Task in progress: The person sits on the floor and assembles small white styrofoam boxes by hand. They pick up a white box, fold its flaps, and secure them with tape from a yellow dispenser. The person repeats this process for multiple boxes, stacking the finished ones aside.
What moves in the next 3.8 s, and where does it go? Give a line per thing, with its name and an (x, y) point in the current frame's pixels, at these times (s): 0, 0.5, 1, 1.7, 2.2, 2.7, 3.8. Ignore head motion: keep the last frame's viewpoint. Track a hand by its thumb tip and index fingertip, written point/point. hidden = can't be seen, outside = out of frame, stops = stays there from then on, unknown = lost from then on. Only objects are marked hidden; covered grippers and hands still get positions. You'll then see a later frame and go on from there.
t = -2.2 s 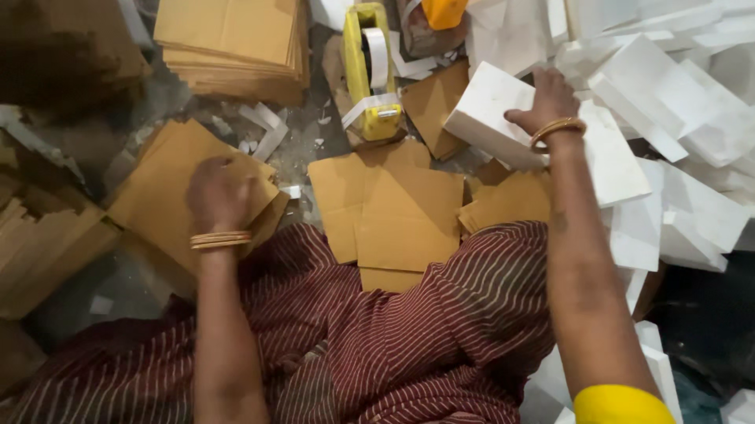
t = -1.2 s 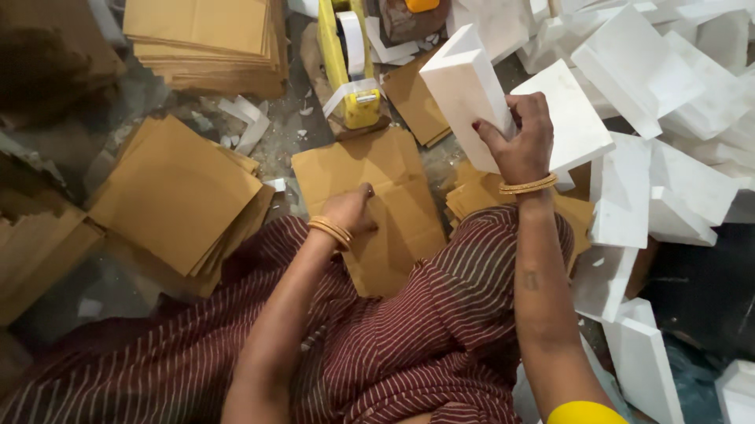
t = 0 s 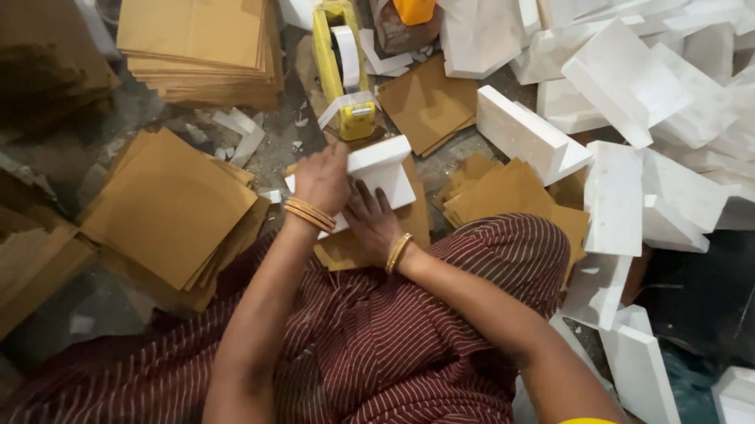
white L-shaped styrofoam piece: (368, 179) (356, 168) (360, 164) (359, 151) (359, 169) (360, 153) (348, 157)
brown cardboard sheet: (427, 104) (427, 104) (410, 88) (413, 75) (414, 131) (348, 213) (354, 193)
left hand: (345, 173)/(342, 155) (334, 164)/(329, 139) (339, 156)/(332, 132) (343, 150)/(332, 125) (342, 161)/(337, 135) (343, 167)/(345, 144) (311, 186)/(302, 157)
right hand: (348, 244)/(341, 195) (360, 209)/(345, 187) (431, 99)/(419, 69) (433, 88)/(425, 65) (479, 127)/(468, 118) (364, 182)/(353, 170) (373, 164)/(382, 123)

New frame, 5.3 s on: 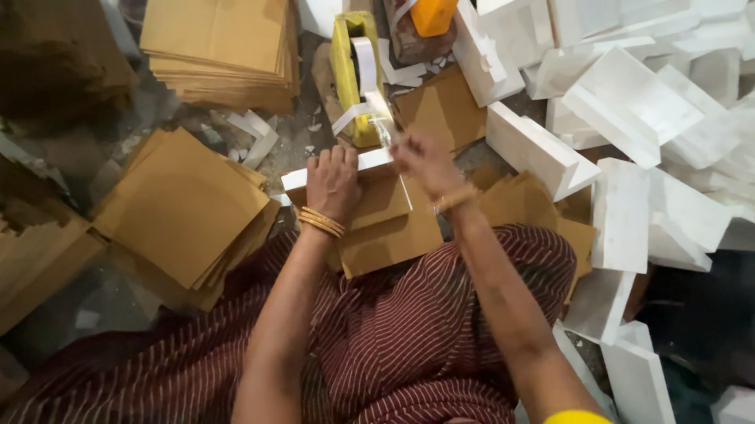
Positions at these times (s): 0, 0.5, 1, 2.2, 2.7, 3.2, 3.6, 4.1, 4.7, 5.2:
white L-shaped styrofoam piece: (360, 166) (360, 167) (364, 167) (379, 187) (381, 167) (409, 162) (408, 158) (411, 157) (411, 157) (425, 168)
brown cardboard sheet: (373, 200) (373, 202) (376, 201) (387, 225) (397, 201) (409, 198) (408, 194) (400, 195) (405, 203) (412, 215)
left hand: (350, 173)/(351, 159) (357, 183)/(353, 160) (359, 182)/(355, 159) (359, 200)/(366, 174) (350, 183)/(353, 159) (360, 174)/(356, 147) (365, 174)/(356, 152) (362, 176)/(354, 149) (369, 186)/(362, 158) (380, 199)/(371, 170)
right hand: (393, 151)/(390, 155) (394, 182)/(402, 179) (393, 143)/(387, 141) (410, 200)/(416, 175) (392, 114)/(390, 113) (380, 189)/(377, 185) (373, 187)/(370, 184) (391, 174)/(395, 168) (383, 154)/(388, 149) (386, 161)/(396, 163)

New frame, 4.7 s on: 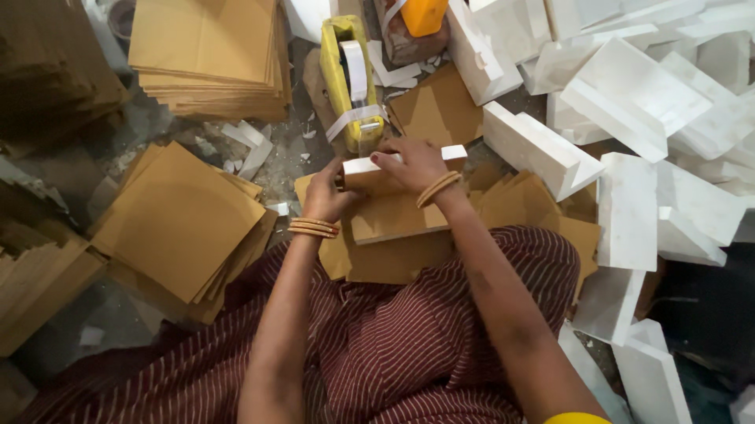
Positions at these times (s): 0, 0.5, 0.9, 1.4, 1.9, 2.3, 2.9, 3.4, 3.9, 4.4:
white L-shaped styrofoam piece: (403, 161) (418, 172) (408, 174) (408, 194) (406, 196) (409, 198) (375, 160) (351, 175) (351, 171) (357, 170)
brown cardboard sheet: (399, 208) (407, 221) (406, 219) (407, 228) (402, 232) (400, 233) (385, 219) (366, 208) stops
left hand: (361, 193)/(354, 164) (374, 206)/(364, 176) (365, 201)/(356, 176) (366, 215)/(348, 194) (365, 220)/(349, 199) (369, 215)/(349, 186) (353, 196)/(347, 169) (352, 185)/(350, 151) (351, 178)/(351, 163) (354, 183)/(356, 163)
right hand: (375, 160)/(380, 154) (378, 168)/(388, 168) (369, 150)/(374, 157) (366, 179)/(372, 177) (383, 182)/(392, 170) (405, 214)/(400, 186) (408, 213)/(422, 184) (397, 136)/(396, 125) (388, 177)/(384, 176) (395, 186)/(400, 181)

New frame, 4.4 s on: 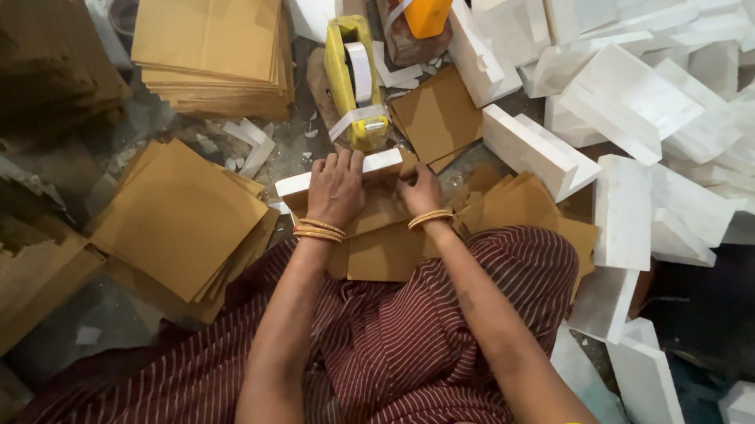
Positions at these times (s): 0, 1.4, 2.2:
white L-shaped styrofoam piece: (360, 166) (360, 196) (374, 171)
brown cardboard sheet: (373, 204) (378, 228) (390, 204)
left hand: (357, 179)/(360, 159) (385, 209)/(381, 186) (344, 189)/(344, 168)
right hand: (397, 183)/(402, 177) (404, 185)/(403, 168) (376, 112)/(377, 112)

